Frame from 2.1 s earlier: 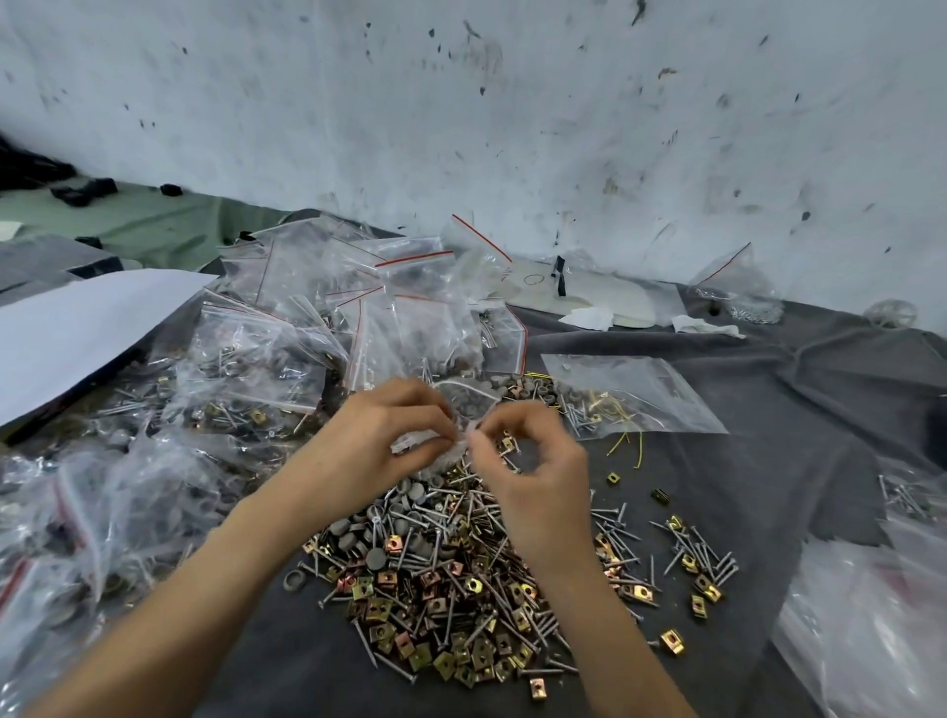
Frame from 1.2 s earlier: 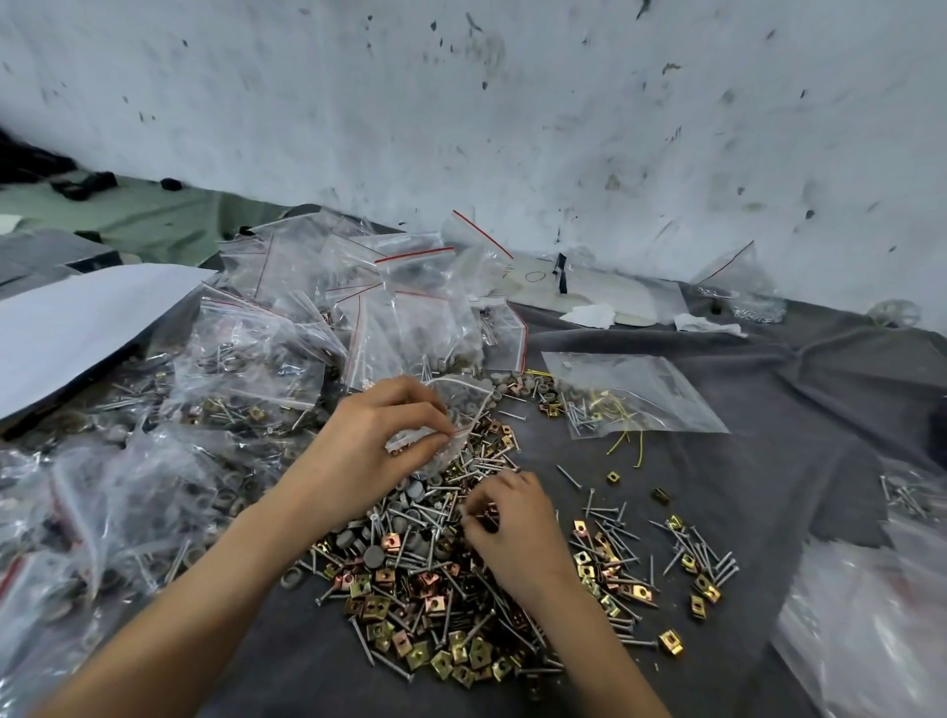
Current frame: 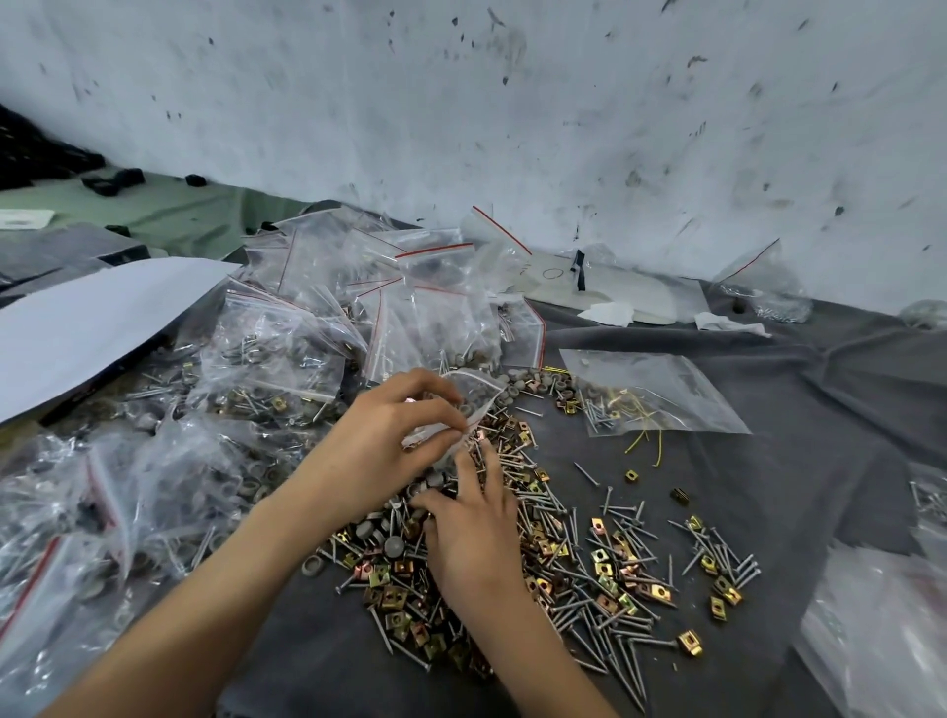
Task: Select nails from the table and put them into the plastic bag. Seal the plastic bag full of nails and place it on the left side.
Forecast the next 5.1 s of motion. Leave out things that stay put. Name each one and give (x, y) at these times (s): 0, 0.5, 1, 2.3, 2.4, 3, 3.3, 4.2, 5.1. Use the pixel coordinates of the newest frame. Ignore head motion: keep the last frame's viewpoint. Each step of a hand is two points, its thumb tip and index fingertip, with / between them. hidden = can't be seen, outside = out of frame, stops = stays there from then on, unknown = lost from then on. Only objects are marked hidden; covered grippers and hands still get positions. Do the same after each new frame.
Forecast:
clear zip bag of nails and fittings: (460, 412) (465, 410) (489, 429) (596, 540) (597, 543) (596, 542) (593, 540) (587, 542) (584, 538)
left hand: (455, 436)/(462, 429) (461, 427)/(467, 421) (477, 400)/(494, 393) (577, 499)/(595, 507) (581, 501)/(597, 513) (596, 507)/(597, 525) (592, 501)/(578, 511) (595, 518)/(592, 520) (592, 502)/(595, 500)
right hand: (428, 514)/(409, 499) (497, 379)/(500, 372) (533, 424)/(525, 412) (589, 503)/(587, 492) (591, 507)/(586, 497) (599, 513)/(608, 515) (602, 509)/(630, 531) (597, 524)/(607, 534) (596, 510)/(604, 492)

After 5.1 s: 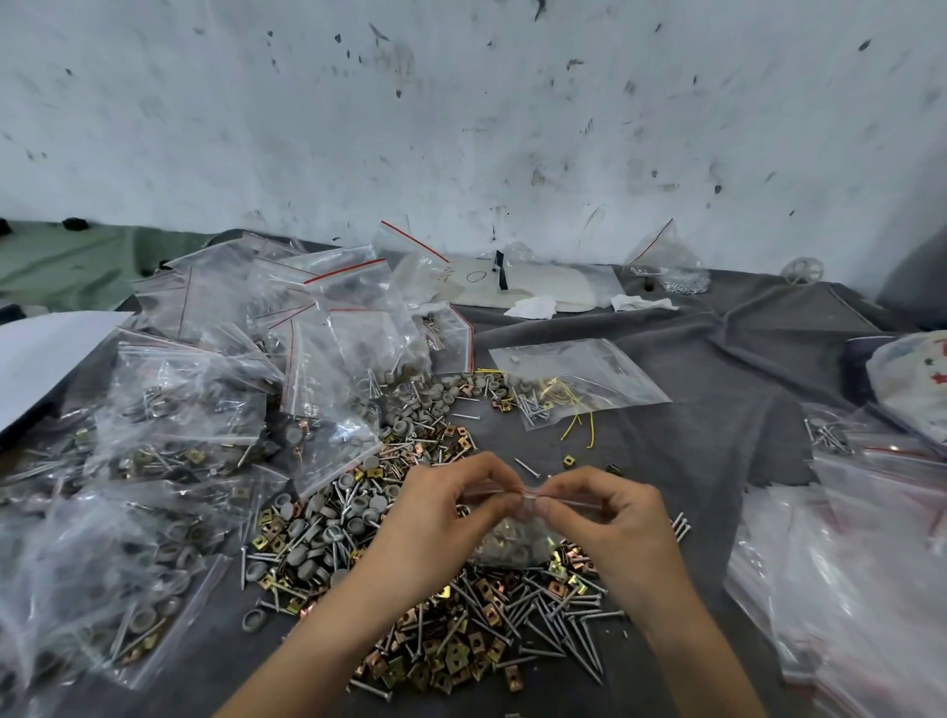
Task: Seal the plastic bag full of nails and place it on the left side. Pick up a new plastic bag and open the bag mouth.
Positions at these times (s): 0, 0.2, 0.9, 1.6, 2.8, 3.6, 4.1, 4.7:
clear zip bag of nails and fittings: (518, 533) (517, 533) (523, 532) (522, 532) (430, 316) hidden hidden hidden
clear zip bag with red strip: hidden hidden hidden hidden hidden (848, 618) (835, 618) (550, 446)
left hand: (522, 497)/(524, 494) (525, 494)/(526, 494) (528, 499)/(534, 502) (520, 494)/(526, 501) (376, 261)/(386, 270) (569, 517)/(571, 469) (560, 550)/(572, 521) (518, 442)/(514, 414)
right hand: (524, 504)/(529, 486) (521, 502)/(526, 487) (535, 510)/(541, 510) (566, 485)/(530, 480) (658, 489)/(618, 488) (743, 528)/(779, 502) (757, 530)/(759, 502) (503, 453)/(518, 452)

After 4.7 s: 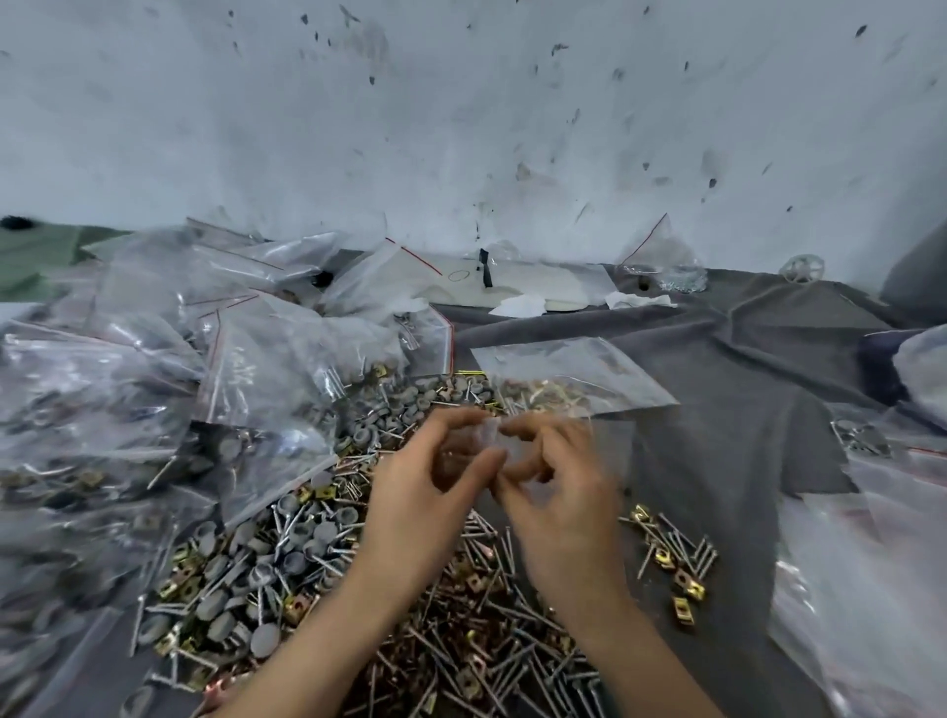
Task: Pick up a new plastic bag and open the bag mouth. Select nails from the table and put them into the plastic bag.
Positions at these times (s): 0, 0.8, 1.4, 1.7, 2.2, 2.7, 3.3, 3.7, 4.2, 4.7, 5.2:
clear zip bag with red strip: (540, 456) (540, 461) (483, 410) (489, 495) (511, 566) (517, 570) (511, 558) (528, 577) (505, 538) (530, 561) (523, 568)
silver nail: hidden hidden (531, 516) (526, 503) (515, 473) hidden hidden hidden hidden hidden hidden
left hand: (500, 452)/(494, 416) (548, 529)/(530, 502) (428, 437)/(439, 434) (393, 419)/(415, 432) (472, 502)/(475, 520) (468, 502)/(472, 513) (459, 491)/(459, 503) (475, 509)/(479, 523) (448, 483)/(451, 495) (479, 510)/(479, 525) (498, 519)/(498, 529)
right hand: (480, 467)/(498, 465) (543, 457)/(560, 467) (540, 501)/(532, 492) (567, 467)/(561, 461) (547, 460)/(529, 466) (567, 461)/(529, 451) (565, 511)/(546, 508) (562, 432)/(548, 435) (575, 512)/(571, 495) (561, 461)/(554, 458) (521, 476)/(512, 458)

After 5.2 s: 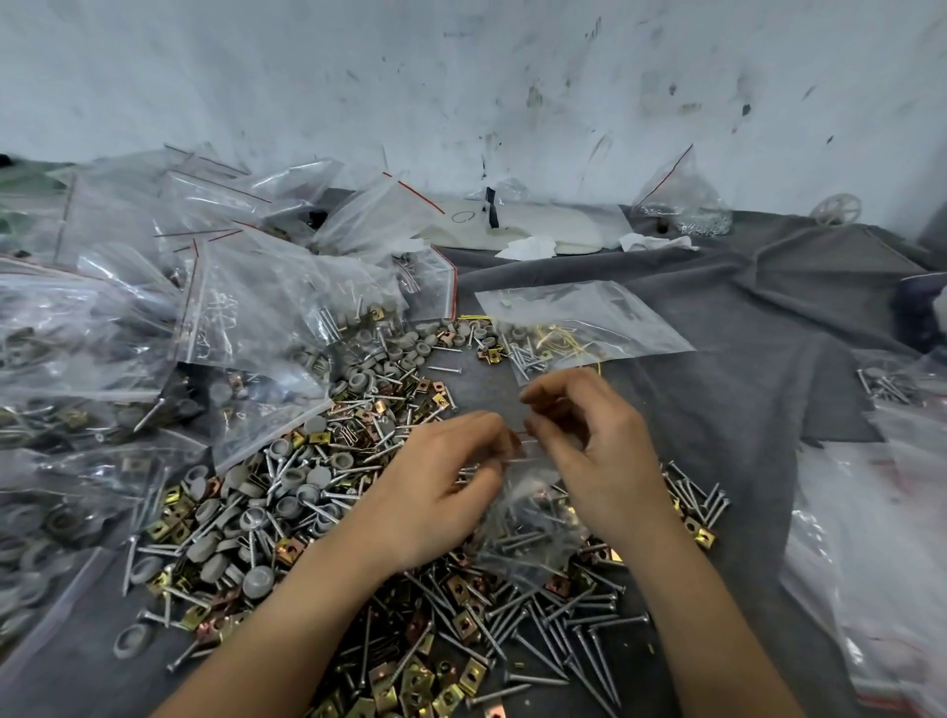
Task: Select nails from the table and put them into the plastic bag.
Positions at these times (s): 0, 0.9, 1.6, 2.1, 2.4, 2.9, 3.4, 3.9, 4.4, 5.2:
clear zip bag with red strip: (528, 511) (506, 475) (533, 510) (495, 439) (494, 434) (498, 430) (497, 434) (531, 451) (495, 423) (477, 422)
left hand: (501, 461)/(502, 471) (464, 414)/(477, 427) (492, 441)/(505, 457) (435, 388)/(457, 393) (435, 384)/(455, 383) (449, 392)/(471, 392) (443, 388)/(465, 390) (497, 435)/(510, 448) (444, 385)/(464, 386) (443, 390)/(470, 391)
right hand: (527, 418)/(518, 398) (550, 461)/(543, 441) (523, 401)/(533, 396) (549, 468)/(558, 463) (552, 464)/(561, 462) (569, 433)/(563, 431) (559, 469)/(558, 464) (593, 357)/(579, 339) (566, 403)/(543, 391) (585, 383)/(566, 355)

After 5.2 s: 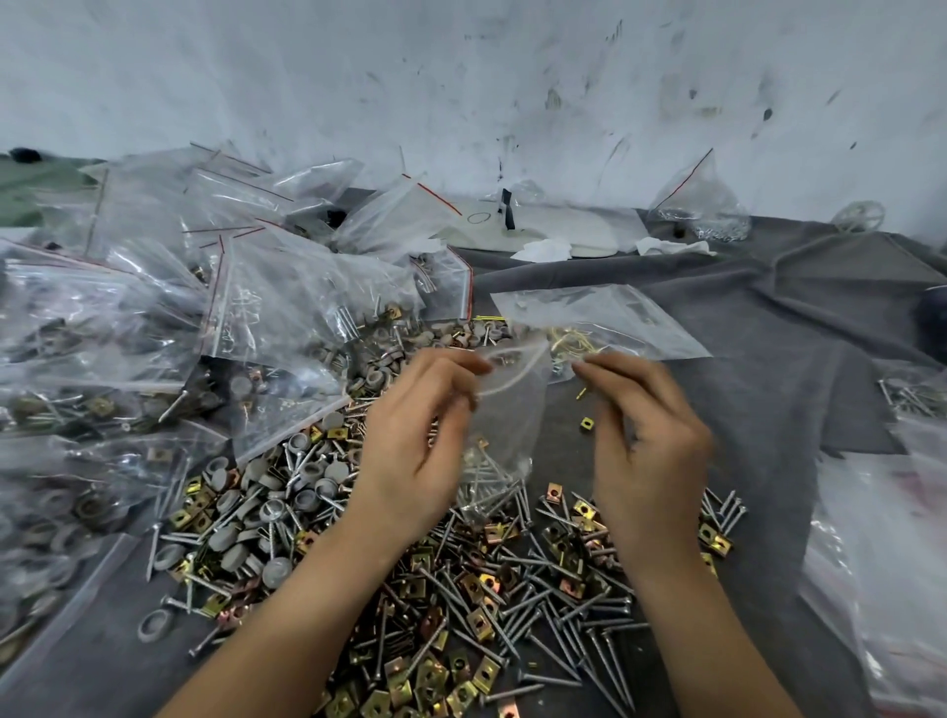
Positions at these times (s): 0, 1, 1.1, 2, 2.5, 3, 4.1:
clear zip bag with red strip: (496, 422) (468, 373) (469, 375) (501, 396) (501, 385) (539, 404) (479, 399)
left hand: (463, 390)/(490, 391) (414, 363)/(428, 341) (414, 363)/(431, 339) (477, 402)/(492, 404) (477, 394)/(490, 398) (522, 432)/(530, 433) (409, 344)/(436, 338)
right hand: (603, 386)/(585, 357) (505, 480)/(522, 464) (515, 479)/(525, 468) (589, 401)/(577, 396) (522, 564)/(538, 555) (573, 377)/(576, 354) (587, 412)/(577, 403)

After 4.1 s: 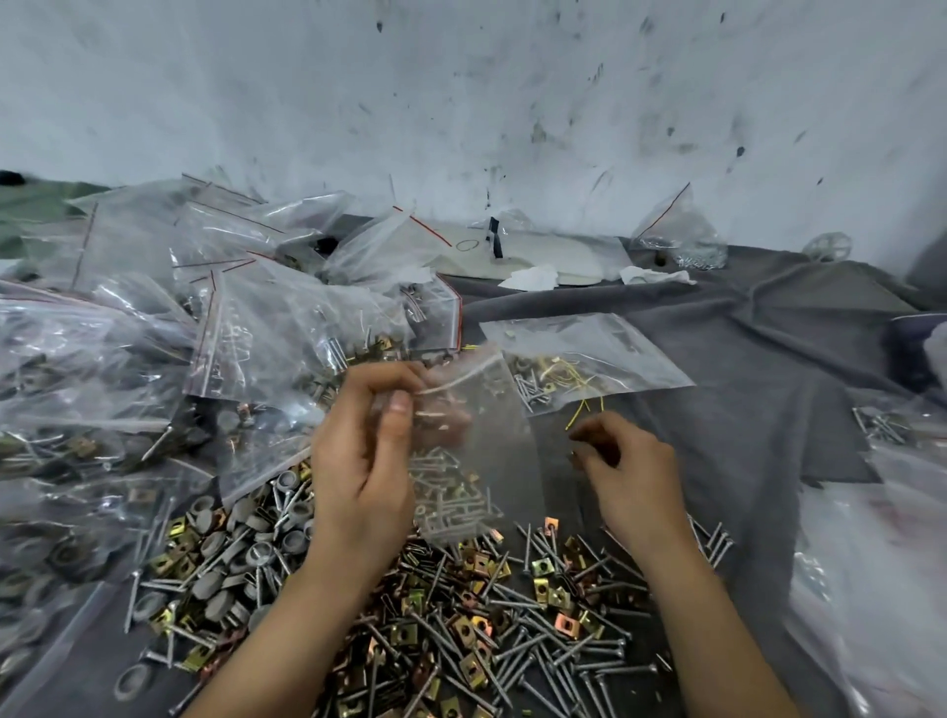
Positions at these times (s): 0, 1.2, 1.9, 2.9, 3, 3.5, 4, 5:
clear zip bag with red strip: (473, 444) (423, 419) (442, 431) (427, 416) (426, 418) (434, 424) (434, 429) (430, 421)
brass clip nut: hidden hidden hidden hidden hidden (471, 305) (447, 339) (436, 390)
left hand: (404, 389)/(431, 384) (362, 385)/(387, 367) (413, 390)/(425, 380) (373, 388)/(388, 372) (375, 388)/(390, 372) (390, 395)/(409, 383) (398, 396)/(411, 378) (428, 399)/(419, 387)
right hand: (577, 445)/(567, 437) (457, 429)/(444, 439) (426, 352)/(418, 348) (473, 482)/(466, 468) (471, 483)/(462, 470) (469, 314)/(467, 297) (446, 344)/(444, 325) (442, 401)/(429, 379)

